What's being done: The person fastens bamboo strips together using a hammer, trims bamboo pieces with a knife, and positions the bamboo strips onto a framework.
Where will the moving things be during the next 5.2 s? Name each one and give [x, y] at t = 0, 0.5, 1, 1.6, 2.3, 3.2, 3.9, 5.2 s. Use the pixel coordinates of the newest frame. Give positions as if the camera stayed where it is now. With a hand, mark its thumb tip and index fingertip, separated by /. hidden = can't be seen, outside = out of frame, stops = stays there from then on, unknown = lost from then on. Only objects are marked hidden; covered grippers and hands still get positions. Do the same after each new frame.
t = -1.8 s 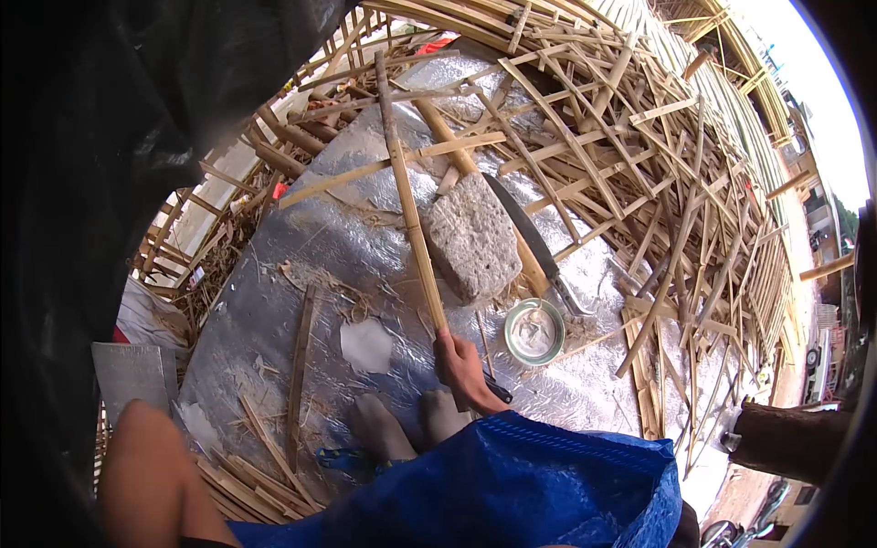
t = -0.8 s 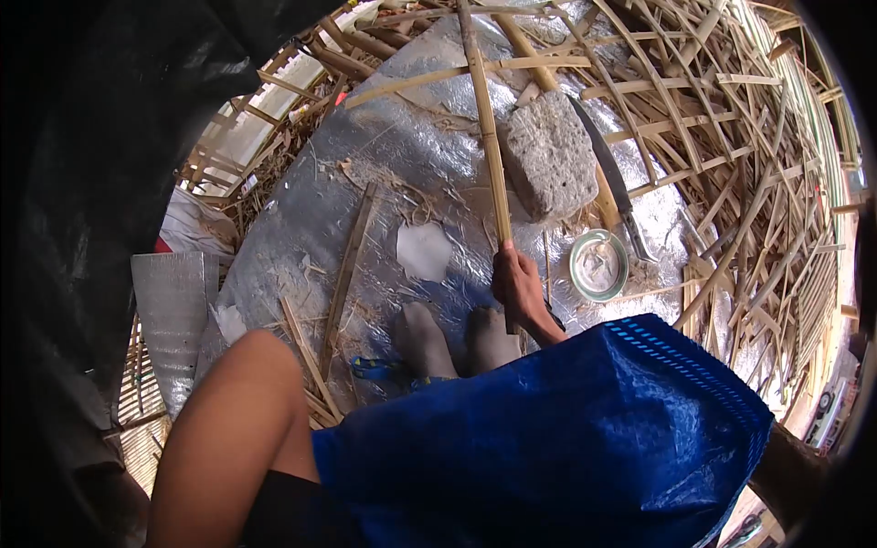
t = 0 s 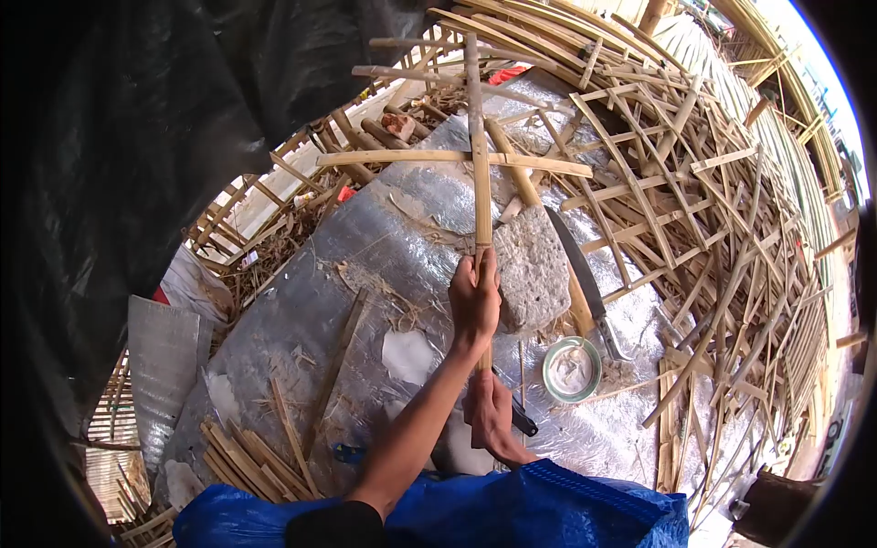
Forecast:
bamboo frame with crosspieces: [481, 189] [509, 185] [511, 185] [525, 165] [440, 174] [427, 146] [532, 189] [534, 161]
left hand: [487, 249]/[490, 269] [536, 271]/[519, 298] [528, 272]/[512, 303] [552, 280]/[536, 307] [487, 280]/[501, 324] [489, 239]/[509, 290] [556, 284]/[536, 307] [560, 281]/[539, 299]
right hand: [488, 368]/[471, 392] [509, 367]/[490, 392] [503, 367]/[481, 387] [513, 364]/[495, 376] [536, 375]/[545, 366] [508, 371]/[510, 363] [518, 372]/[499, 388] [526, 358]/[493, 389]

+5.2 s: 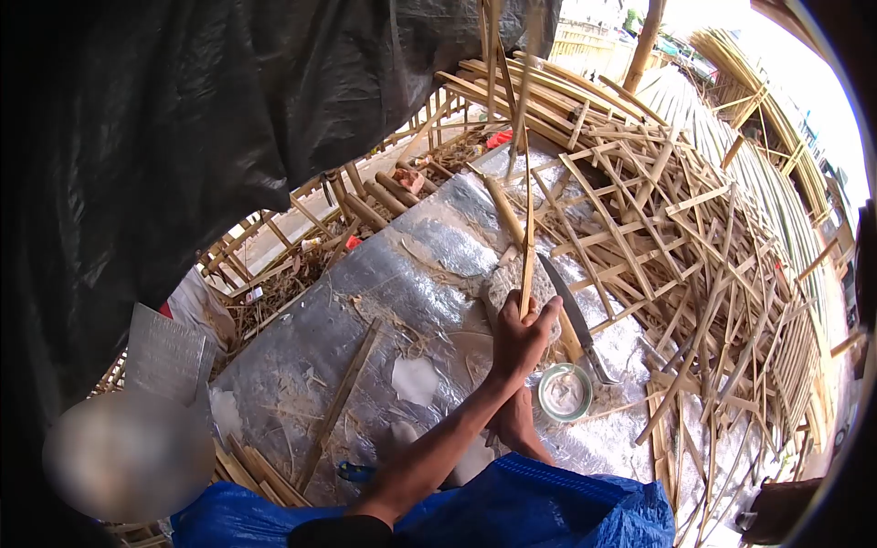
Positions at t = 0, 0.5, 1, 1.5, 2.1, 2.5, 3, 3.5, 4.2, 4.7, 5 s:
bamboo frame with crosspieces: [529, 205] [527, 193] [486, 199] [473, 208] [507, 199] [497, 206] [498, 233] [502, 230] [474, 240] [528, 252] [523, 257]
left hand: [551, 293]/[535, 310] [553, 291]/[534, 307] [531, 291]/[517, 307] [511, 281]/[503, 304] [529, 288]/[523, 307] [520, 289]/[520, 309] [528, 293]/[519, 306] [531, 298]/[513, 319] [489, 297]/[496, 318] [508, 299]/[509, 327] [511, 313]/[508, 343]
right hand: [525, 368]/[497, 398] [524, 367]/[503, 402] [522, 365]/[509, 395] [519, 361]/[509, 397] [521, 364]/[506, 397] [522, 371]/[509, 399] [519, 366]/[503, 401] [514, 369]/[498, 403] [501, 376]/[489, 406] [587, 343]/[603, 351] [587, 343]/[601, 363]

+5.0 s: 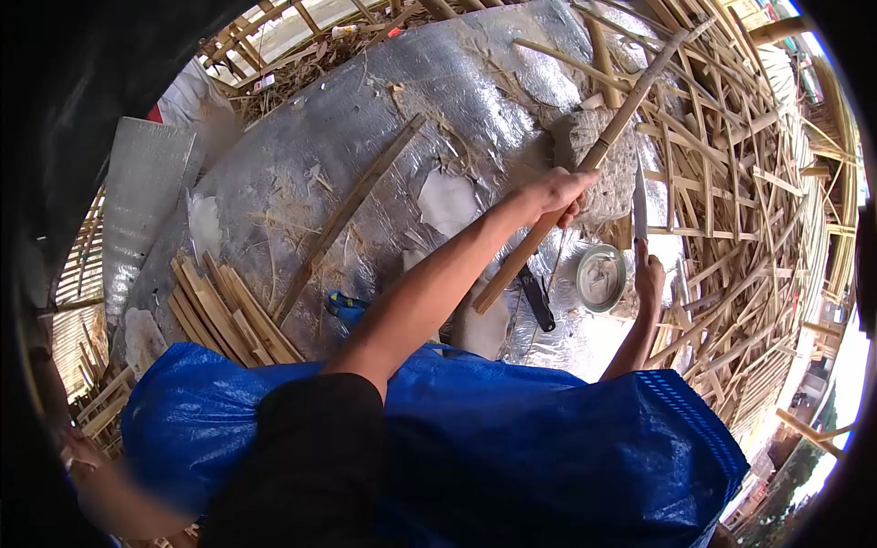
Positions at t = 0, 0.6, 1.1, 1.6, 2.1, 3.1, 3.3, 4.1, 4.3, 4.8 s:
bamboo frame with crosspieces: [623, 115] [604, 145] stops
large machete knife: [640, 216] [658, 253] [692, 213] [746, 130] [621, 73] [787, 227] [664, 182] [740, 196] [678, 165] [699, 179]
wide curved bamboo strip: [343, 212] [361, 194] [389, 142] [485, 7] [478, 20] [821, 187] [808, 169] [791, 205] [782, 205] [761, 211]
left hand: [600, 172]/[581, 203] [396, 166]/[370, 162] unknown
right hand: [642, 241]/[640, 267] [647, 305]/[625, 329] unknown

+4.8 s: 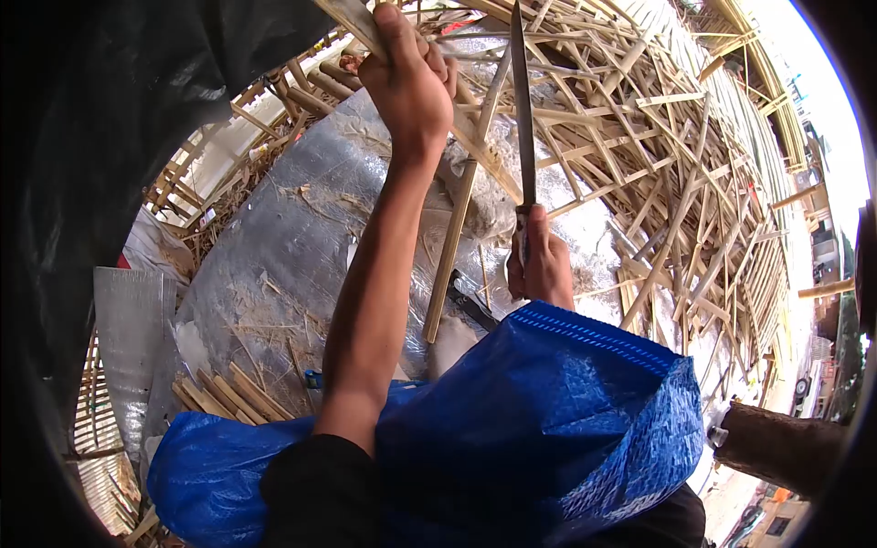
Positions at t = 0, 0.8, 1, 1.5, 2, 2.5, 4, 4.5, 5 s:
large machete knife: [525, 137] [643, 121] [497, 157] [638, 117] [594, 105] [574, 109] [513, 160] [526, 177] [522, 169]
wide curved bamboo strip: [458, 121] [473, 147] [477, 155] [466, 146] [446, 138] [445, 159] [485, 107] [491, 115] [474, 123]
left hand: [380, 3]/[406, 63] outside/[546, 23] outside/[520, 23] outside/[493, 25] outside/[441, 22] outside/[444, 31] outside/[424, 32] outside/[468, 33] [352, 26]/[439, 53]
right hand: [542, 209]/[516, 254] [603, 205]/[552, 224] [511, 210]/[486, 252] [596, 215]/[540, 228] [579, 197]/[527, 225] [572, 195]/[527, 224] [531, 221]/[509, 264] [543, 227]/[525, 268] [539, 230]/[519, 276]

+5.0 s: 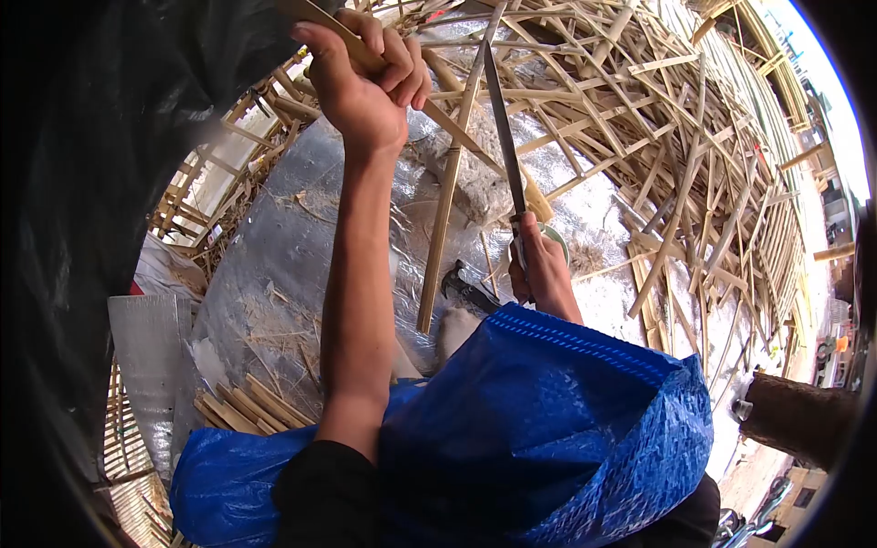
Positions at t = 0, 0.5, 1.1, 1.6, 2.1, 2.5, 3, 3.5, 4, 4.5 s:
large machete knife: [508, 151] [512, 135] [596, 144] [676, 141] [715, 101] [718, 3] outside [633, 39] [602, 69] [472, 68]
wide curved bamboo strip: [433, 111] [374, 97] [396, 146] [442, 139] [545, 123] [525, 76] outside [470, 24] [441, 36] [383, 35]
left hand: [287, 38]/[386, 45] [264, 38]/[319, 46] [225, 100]/[247, 108] [248, 106]/[271, 106] [475, 144]/[427, 127] [592, 39]/[589, 46] outside outside outside outside
right hand: [533, 212]/[518, 262] [536, 216]/[514, 260] [579, 206]/[552, 233] [640, 187]/[613, 201] [663, 132]/[650, 149] [696, 37]/[667, 50] outside [636, 98]/[580, 137] [621, 140]/[566, 183] [504, 130]/[486, 203]

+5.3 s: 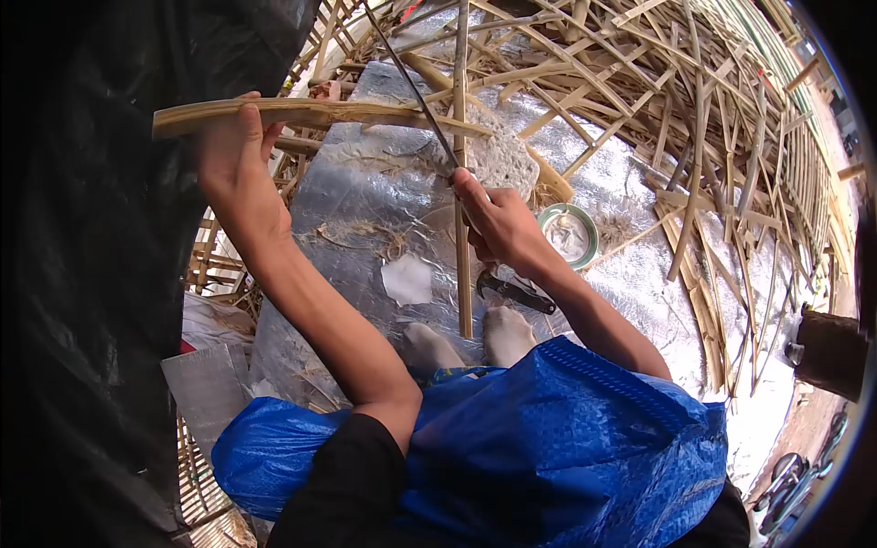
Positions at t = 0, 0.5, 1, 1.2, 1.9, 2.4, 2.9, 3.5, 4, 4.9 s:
large machete knife: [430, 119] [455, 114] [444, 122] [438, 139] [466, 127] [472, 149] [500, 117] [443, 129] [461, 117] [480, 122]
wide curved bamboo strip: [326, 111] [332, 114] [330, 115] [328, 113] [317, 99] [326, 146] [398, 133] [363, 136] [388, 137] [379, 136]
left hand: [253, 102]/[256, 95] [248, 114]/[253, 100] [242, 118]/[244, 104] [243, 120]/[244, 105] [253, 102]/[257, 83] [151, 160]/[217, 174] [216, 131]/[285, 172] [215, 127]/[268, 178] [232, 141]/[284, 188] [219, 141]/[273, 185]
right hand: [458, 175]/[479, 238] [478, 170]/[491, 232] [470, 173]/[486, 228] [460, 195]/[484, 236] [488, 186]/[498, 236] [499, 197]/[500, 252] [530, 169]/[514, 247] [495, 186]/[526, 248] [507, 174]/[531, 244] [507, 173]/[521, 233]

